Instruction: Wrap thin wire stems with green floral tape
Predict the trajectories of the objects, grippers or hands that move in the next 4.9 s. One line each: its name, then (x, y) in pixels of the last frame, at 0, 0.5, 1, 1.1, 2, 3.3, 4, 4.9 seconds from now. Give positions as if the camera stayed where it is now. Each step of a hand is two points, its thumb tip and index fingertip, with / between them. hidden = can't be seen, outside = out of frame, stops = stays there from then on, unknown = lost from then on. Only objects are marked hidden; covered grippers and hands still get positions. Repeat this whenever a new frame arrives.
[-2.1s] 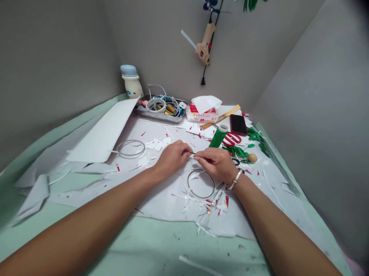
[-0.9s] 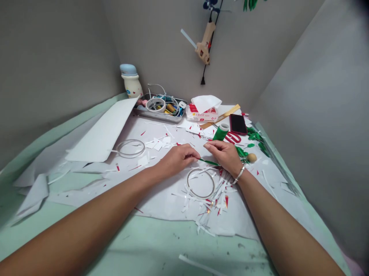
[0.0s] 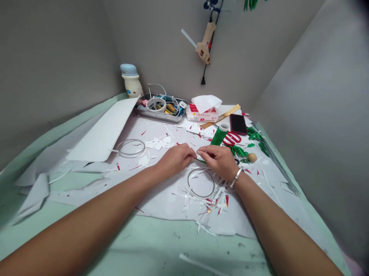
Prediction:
thin green-wrapped wire stem: (199, 160) (200, 147) (208, 161) (207, 154) (205, 149) (199, 160) (194, 153) (197, 158)
left hand: (192, 158)/(196, 159) (188, 148)/(190, 148) (197, 159)/(199, 160) (197, 155)/(199, 155) (195, 152)/(196, 152) (191, 158)/(195, 159) (188, 153)/(192, 153) (191, 157)/(194, 158)
right hand: (201, 154)/(197, 155) (195, 161)/(192, 163) (206, 149)/(203, 151) (204, 152)/(201, 154) (202, 154)/(198, 155) (201, 154)/(197, 156) (197, 159)/(193, 160) (200, 154)/(197, 155)

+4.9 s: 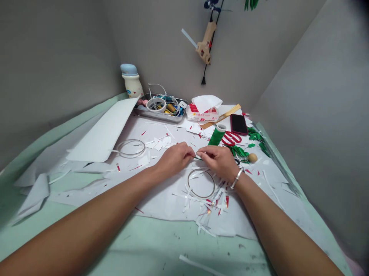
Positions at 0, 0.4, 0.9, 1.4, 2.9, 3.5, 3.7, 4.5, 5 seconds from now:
thin green-wrapped wire stem: (197, 158) (207, 160) (207, 160) (208, 162) (197, 150) (204, 151) (199, 148) (199, 147) (209, 159)
left hand: (191, 157)/(194, 158) (195, 160)/(199, 160) (195, 159)/(198, 159) (196, 162)/(198, 162) (187, 152)/(190, 153) (194, 153)/(196, 154) (188, 151)/(190, 152) (188, 150)/(189, 151) (197, 158)/(199, 160)
right hand: (200, 154)/(197, 155) (204, 150)/(202, 153) (204, 150)/(203, 153) (204, 150)/(203, 152) (196, 162)/(192, 163) (200, 160)/(197, 162) (197, 162)/(193, 164) (197, 162)/(193, 164) (204, 152)/(201, 154)

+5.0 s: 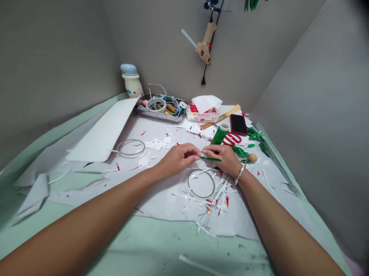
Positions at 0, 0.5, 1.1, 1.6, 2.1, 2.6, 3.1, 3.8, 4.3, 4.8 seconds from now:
thin green-wrapped wire stem: (209, 159) (199, 158) (200, 145) (209, 160) (195, 154) (203, 149) (206, 164) (195, 156) (203, 146) (209, 165)
left hand: (197, 158)/(200, 159) (191, 158)/(194, 159) (189, 148)/(190, 149) (198, 159)/(200, 160) (189, 154)/(192, 155) (196, 152)/(196, 152) (195, 161)/(198, 163) (190, 155)/(193, 156) (195, 150)/(195, 150) (197, 162)/(200, 163)
right hand: (204, 152)/(201, 154) (202, 155)/(198, 157) (197, 163)/(194, 165) (206, 150)/(203, 151) (201, 157)/(197, 158) (200, 157)/(197, 159) (204, 152)/(200, 153) (200, 157)/(195, 158) (199, 160)/(196, 162) (207, 149)/(203, 150)

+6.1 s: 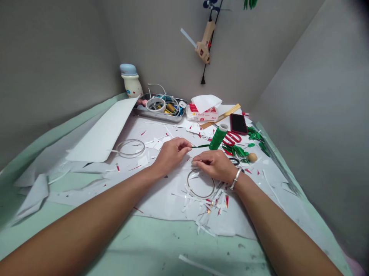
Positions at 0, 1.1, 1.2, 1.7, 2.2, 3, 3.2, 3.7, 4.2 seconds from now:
thin green-wrapped wire stem: (200, 146) (200, 146) (198, 150) (207, 153) (200, 160) (201, 161) (209, 161) (194, 153) (207, 152)
left hand: (189, 148)/(191, 149) (189, 149)/(190, 149) (187, 151)/(190, 152) (195, 154)/(197, 155) (191, 157)/(195, 159) (191, 159)/(195, 160) (196, 159)/(199, 160) (187, 154)/(191, 154) (195, 155)/(197, 155)
right hand: (195, 164)/(192, 166) (196, 164)/(192, 166) (196, 163)/(192, 164) (204, 152)/(201, 154) (201, 154)/(198, 156) (202, 154)/(199, 155) (206, 148)/(204, 150) (198, 159)/(193, 160) (201, 156)/(198, 158)

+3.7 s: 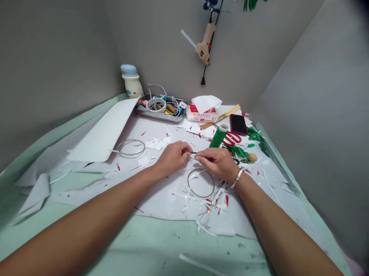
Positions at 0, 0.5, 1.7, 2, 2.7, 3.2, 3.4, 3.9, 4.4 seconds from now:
thin green-wrapped wire stem: (194, 153) (207, 152) (195, 155) (210, 161) (207, 164) (201, 146) (201, 160) (202, 144) (204, 161)
left hand: (188, 154)/(191, 154) (196, 155)/(198, 155) (189, 155)/(193, 156) (197, 160)/(200, 161) (195, 161)/(199, 162) (189, 149)/(191, 149) (192, 157)/(197, 159) (193, 148)/(194, 148) (193, 158)/(198, 159)
right hand: (199, 159)/(194, 160) (202, 156)/(199, 158) (199, 157)/(195, 158) (206, 149)/(204, 151) (206, 149)/(203, 150) (196, 161)/(192, 163) (203, 154)/(198, 155) (199, 160)/(195, 162) (204, 152)/(199, 154)

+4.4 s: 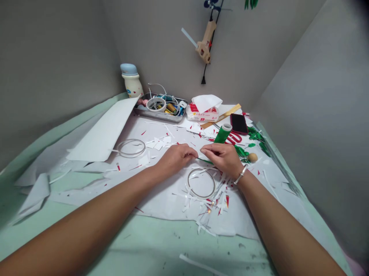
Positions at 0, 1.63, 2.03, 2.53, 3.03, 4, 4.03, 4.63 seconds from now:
thin green-wrapped wire stem: (204, 160) (204, 148) (202, 161) (202, 145) (209, 164) (210, 156) (208, 153) (203, 161)
left hand: (193, 157)/(198, 159) (195, 150)/(196, 152) (192, 158)/(195, 159) (191, 148)/(192, 148) (197, 160)/(200, 162) (197, 155)/(199, 156) (196, 153)/(198, 155) (193, 158)/(197, 160)

